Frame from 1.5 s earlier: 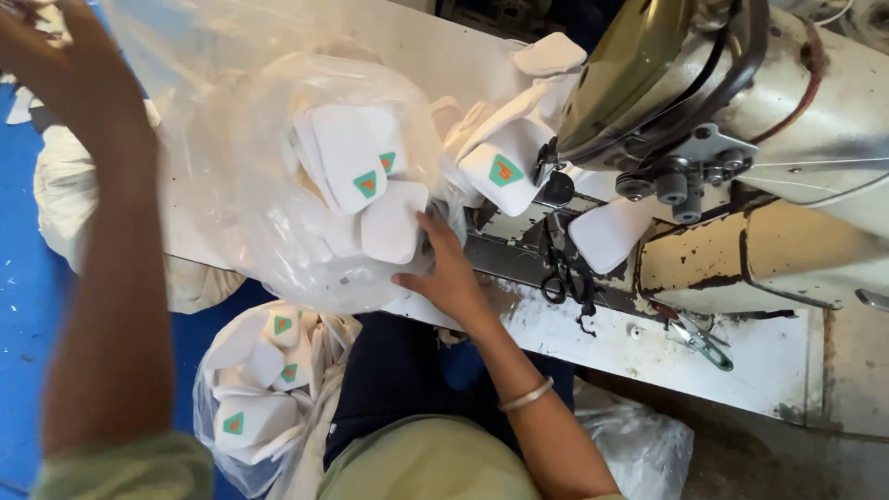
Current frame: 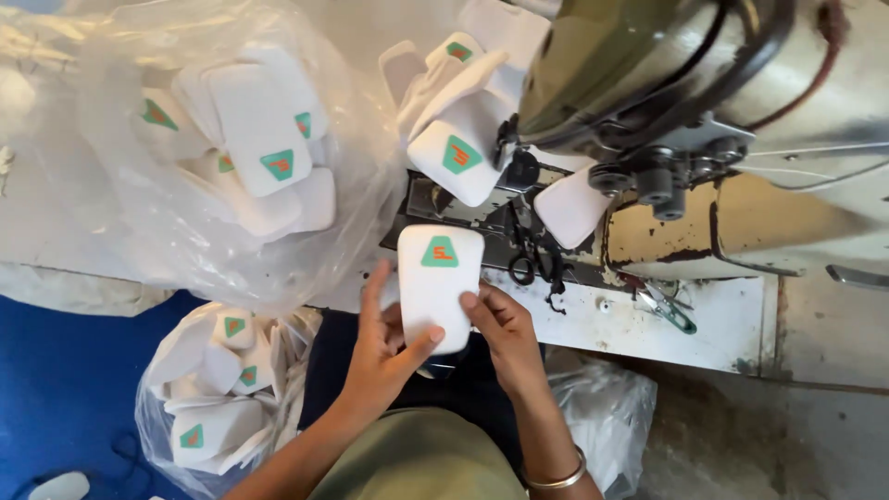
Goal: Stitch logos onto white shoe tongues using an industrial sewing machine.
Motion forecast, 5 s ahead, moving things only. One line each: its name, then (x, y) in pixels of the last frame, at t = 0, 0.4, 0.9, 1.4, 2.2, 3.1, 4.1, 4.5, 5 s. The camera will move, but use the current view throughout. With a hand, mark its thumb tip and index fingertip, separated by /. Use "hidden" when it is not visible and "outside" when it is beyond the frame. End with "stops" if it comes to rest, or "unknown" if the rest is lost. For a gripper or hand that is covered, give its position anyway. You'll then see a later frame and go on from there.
white shoe tongue with green logo: (439, 287) (460, 297) (469, 192) (469, 155) (470, 122) (431, 170) (466, 148) stops
white shoe tongue with green logo: (258, 128) (258, 128) (258, 128) (258, 128) (258, 128) (258, 128) (258, 128) (248, 145) (398, 328)
left hand: (437, 333)/(407, 271) (474, 331)/(492, 297) (521, 237)/(505, 174) (489, 210)/(493, 136) (469, 159)/(498, 102) (434, 214)/(425, 192) (451, 167)/(455, 142) (285, 189)/(193, 138) (405, 310)/(405, 236)
right hand: (470, 299)/(455, 293) (498, 317)/(491, 306) (516, 198)/(528, 189) (779, 252)/(818, 262) (504, 165)/(526, 189) (503, 169)/(520, 189) (730, 276)/(764, 286) (557, 249)/(590, 240) (435, 317)/(434, 293)

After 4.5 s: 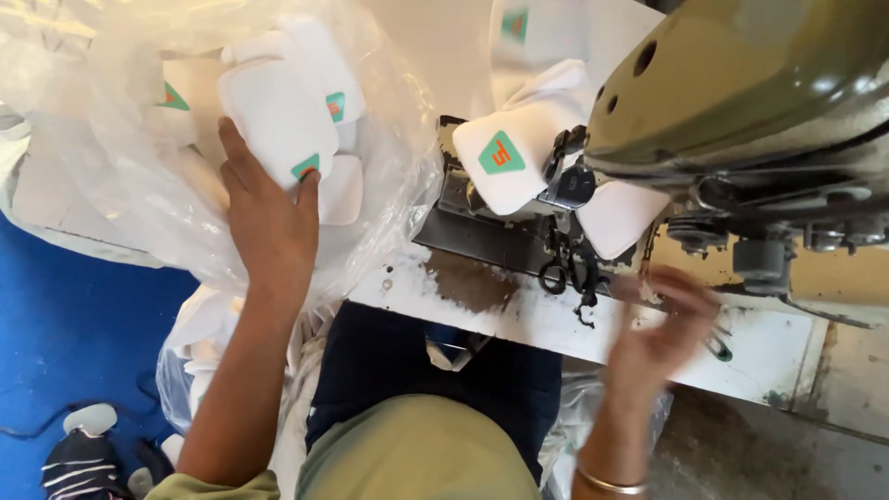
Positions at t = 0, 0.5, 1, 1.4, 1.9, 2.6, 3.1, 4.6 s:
white shoe tongue with green logo: (278, 122) (434, 347) (483, 303) (504, 299) (520, 182) (518, 159) (515, 120) (520, 137)
left hand: (317, 179)/(221, 120) (446, 341)/(451, 255) (491, 336)/(506, 298) (516, 352)/(540, 305) (549, 242)/(551, 157) (517, 217)/(537, 141) (518, 164)/(548, 101) (529, 178)/(531, 141)
right hand: (617, 276)/(659, 273) (474, 341)/(475, 313) (521, 328)/(512, 308) (546, 315)/(534, 297) (572, 213)/(600, 203) (678, 257)/(678, 240) (550, 179)/(574, 208) unknown

